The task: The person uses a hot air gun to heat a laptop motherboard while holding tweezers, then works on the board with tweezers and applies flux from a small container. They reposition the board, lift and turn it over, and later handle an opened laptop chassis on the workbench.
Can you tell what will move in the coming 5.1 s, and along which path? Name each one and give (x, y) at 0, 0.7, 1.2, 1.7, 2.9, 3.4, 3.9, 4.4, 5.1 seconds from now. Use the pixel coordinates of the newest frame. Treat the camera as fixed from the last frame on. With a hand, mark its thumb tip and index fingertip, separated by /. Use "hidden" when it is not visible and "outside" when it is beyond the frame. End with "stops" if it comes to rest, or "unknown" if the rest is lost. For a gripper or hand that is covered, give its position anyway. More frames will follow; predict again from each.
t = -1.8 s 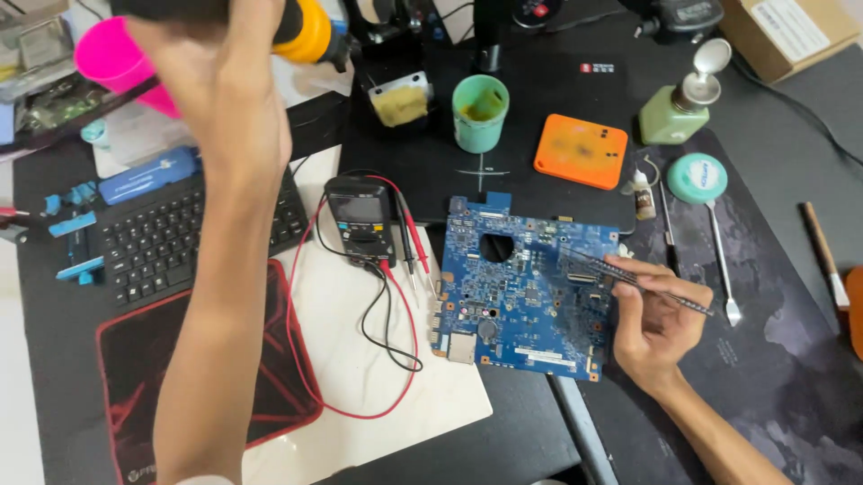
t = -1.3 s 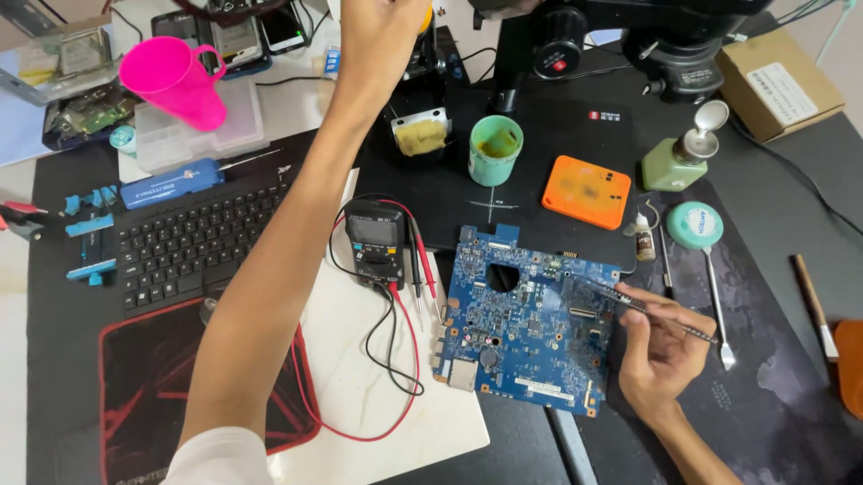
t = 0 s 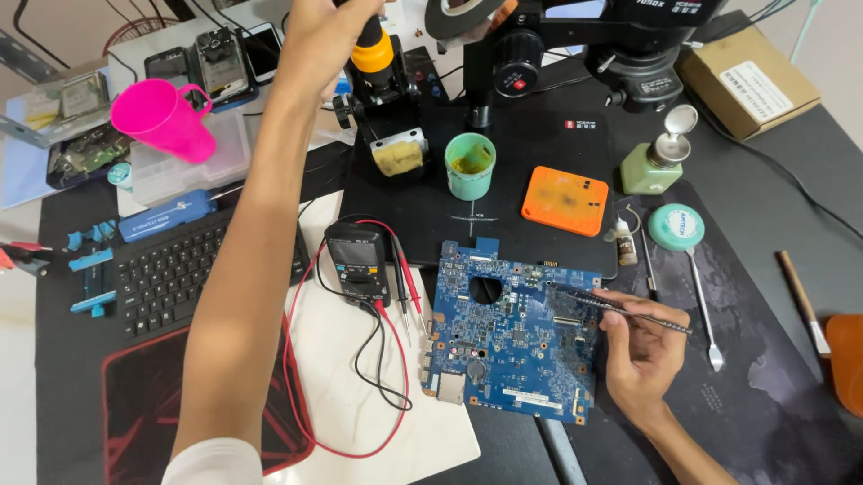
black hot air gun with orange collar: (368, 40) (371, 39) (348, 22) stops
metal tweezers: (627, 311) (629, 308) (681, 267) (677, 250) (658, 277) (647, 316) (654, 326) (665, 321) (617, 356)
small white cotton wad: (617, 273) (617, 273) (617, 273) (617, 273) (606, 281) (603, 305) (593, 313) (602, 303) (609, 293)
left hand: outside outside (360, 15)/outside (569, 223)/(575, 198) (605, 285)/(602, 274) (610, 307)/(610, 298) (608, 314)/(602, 312) (606, 311)/(609, 301) (601, 298)/(605, 291)
right hand: (613, 314)/(634, 305) (613, 310)/(636, 301) (663, 269)/(690, 263) (664, 261)/(679, 254) (640, 304)/(640, 289) (623, 322)/(627, 295) (625, 325)/(620, 300) (632, 319)/(625, 295) (637, 299)/(632, 261)

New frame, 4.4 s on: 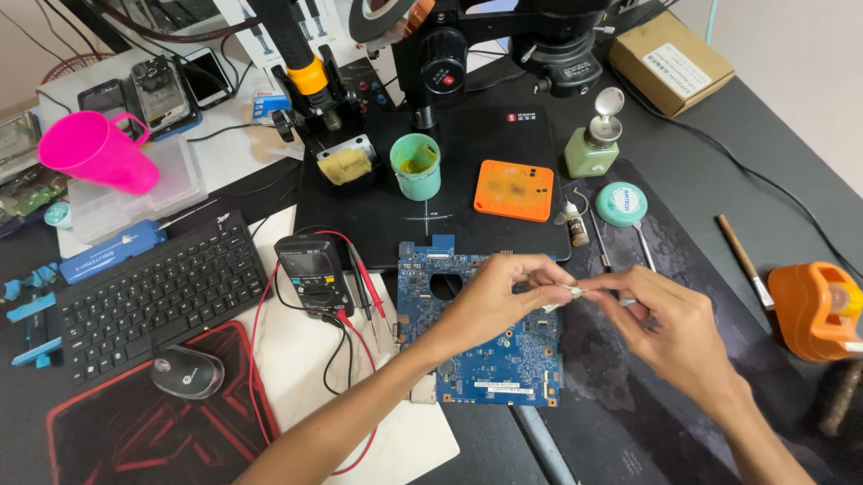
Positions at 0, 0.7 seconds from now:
metal tweezers: (624, 302) (587, 340)
right hand: (596, 305)/(587, 283) (599, 287)/(590, 253)

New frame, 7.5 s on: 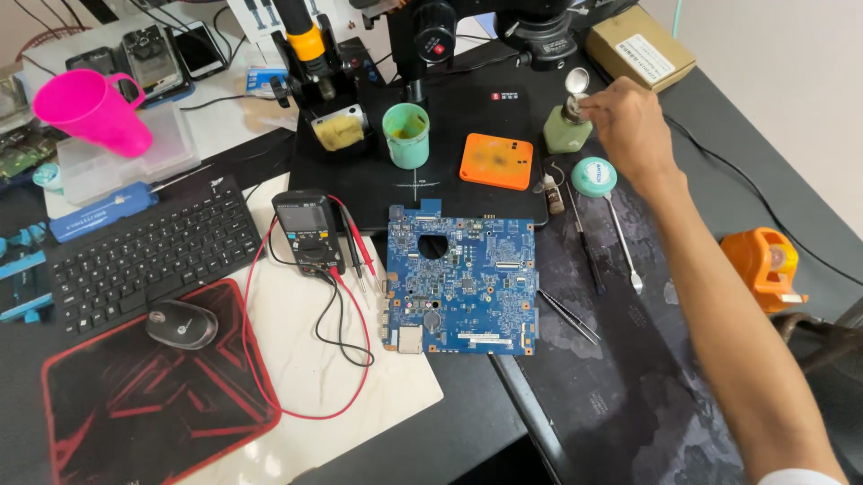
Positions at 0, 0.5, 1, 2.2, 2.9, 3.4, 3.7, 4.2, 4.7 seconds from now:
small white cotton wad: (574, 105) (495, 177) (478, 214) (474, 234) (575, 101) (585, 114) (585, 110) (575, 107) hidden
right hand: (593, 111)/(584, 104) (515, 184)/(502, 171) (491, 243)/(478, 226) (488, 243)/(480, 230) (604, 108)/(598, 105) (598, 115)/(597, 116) (599, 113)/(597, 111) (591, 108)/(588, 108) (588, 131)/(576, 125)

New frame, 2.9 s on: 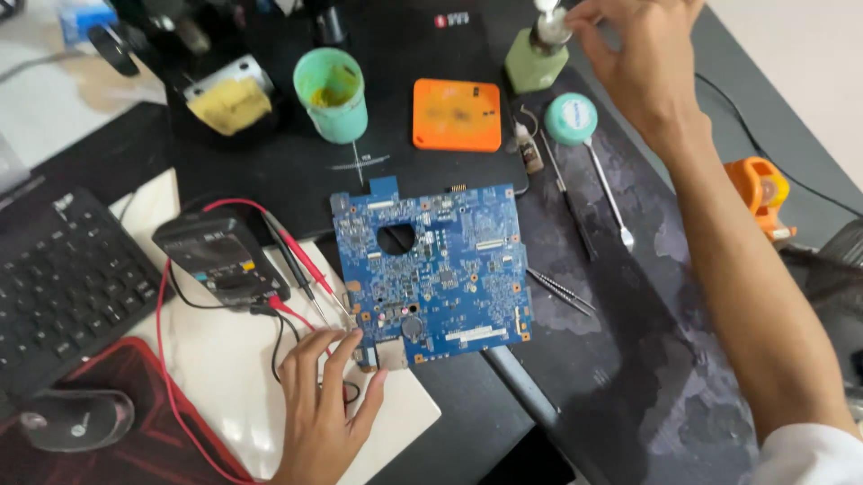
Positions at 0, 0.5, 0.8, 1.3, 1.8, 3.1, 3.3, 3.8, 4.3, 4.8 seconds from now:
small white cotton wad: (554, 23) (566, 39) (566, 33) (554, 30) hidden (468, 175) (470, 187) (428, 203) (430, 215) (432, 222)
left hand: (382, 375)/(357, 332) (395, 375)/(369, 335) (395, 369)/(369, 325) (393, 365)/(365, 323) (386, 355)/(353, 306) (398, 352)/(356, 296) (399, 354)/(346, 297) (391, 355)/(353, 301) (391, 352)/(355, 302) (398, 356)/(361, 303)
right hand: (591, 29)/(584, 26) (583, 39)/(581, 39) (584, 36)/(581, 33) (574, 29)/(569, 30) (574, 65)/(559, 58) (481, 189)/(475, 178) (486, 190)/(482, 178) (445, 215)/(446, 199) (450, 234)/(441, 217) (454, 237)/(453, 218)

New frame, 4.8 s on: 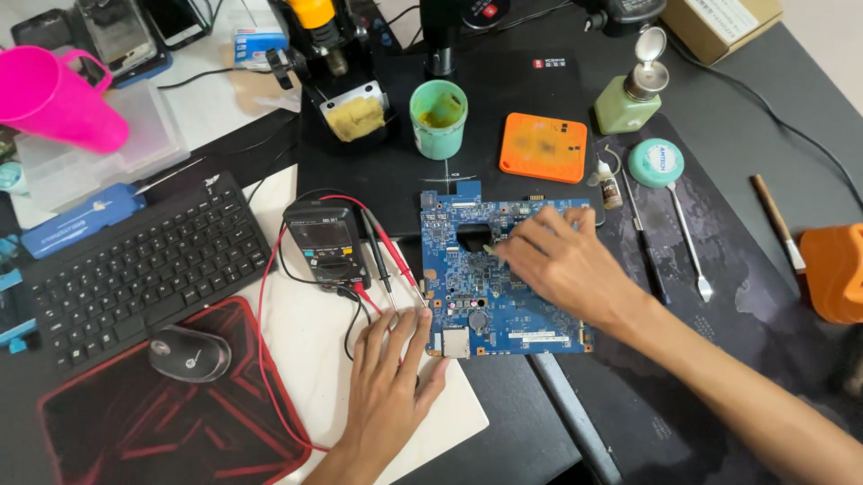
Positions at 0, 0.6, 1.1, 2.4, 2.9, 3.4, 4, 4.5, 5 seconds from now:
small white cotton wad: (491, 249) (481, 266) (480, 248) (500, 225) (475, 259) (452, 333) (458, 326) (471, 327) (475, 319)
wooden-handled brush: (778, 222) (778, 222) (778, 222) (778, 222) (778, 222) (778, 222) (758, 173) (749, 152) (810, 90)
blue laptop motherboard: (506, 276) (495, 285) (494, 275) (492, 263) (490, 266) (501, 265) stops
left hand: (446, 367)/(421, 313) (454, 366)/(428, 298) (467, 364)/(450, 310) (467, 360)/(449, 309) (467, 363)/(447, 312) (459, 346)/(445, 320) (448, 330)/(449, 321) (458, 326)/(457, 321) (465, 322)/(464, 310)
right hand: (509, 264)/(509, 248) (500, 279)/(493, 264) (495, 260)/(495, 246) (509, 236)/(508, 224) (488, 278)/(486, 265) (464, 338)/(463, 327) (717, 190)/(725, 165) (756, 162)/(759, 153) (743, 106)/(756, 100)

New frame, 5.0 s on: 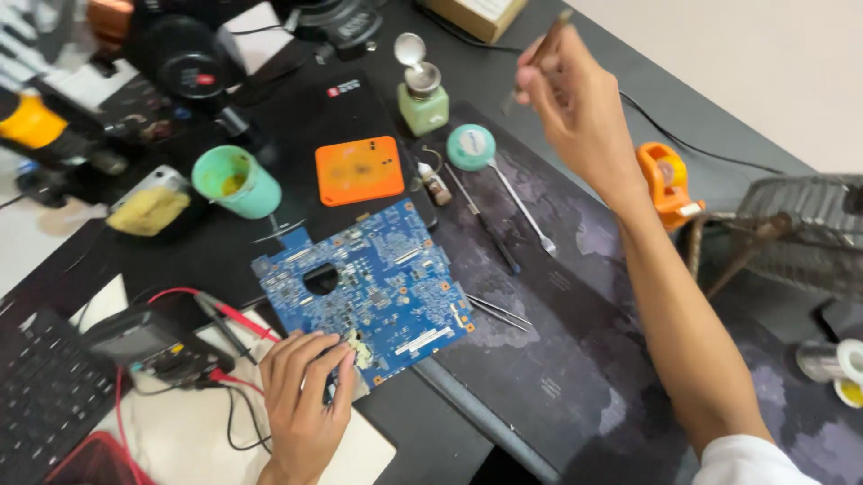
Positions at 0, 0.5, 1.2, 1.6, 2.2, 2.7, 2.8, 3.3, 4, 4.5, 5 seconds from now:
small white cotton wad: (359, 350) (353, 365) (358, 371) (357, 367) (363, 362) stops
wooden-handled brush: (538, 57) (474, 35) (460, 25) (453, 20) (359, 236) (357, 253) (362, 240) (349, 263) (353, 241) (358, 241) (344, 262)
left hand: (351, 356)/(342, 346) (343, 369)/(334, 363) (356, 382)/(346, 376) (355, 380)/(345, 373) (353, 386)/(352, 362) (353, 387)/(354, 366) (352, 389)/(353, 369) (354, 386)/(351, 367) (353, 382)/(351, 363) (356, 379)/(352, 363) (359, 379)/(355, 365)
right hand: (526, 71)/(536, 63) (475, 33)/(476, 17) (464, 35)/(457, 21) (458, 32)/(451, 18) (356, 251)/(355, 236) (365, 260)/(359, 247) (367, 256)/(361, 242) (353, 273)/(348, 257) (355, 263)/(350, 246) (361, 258)/(353, 246) (350, 270)/(344, 252)

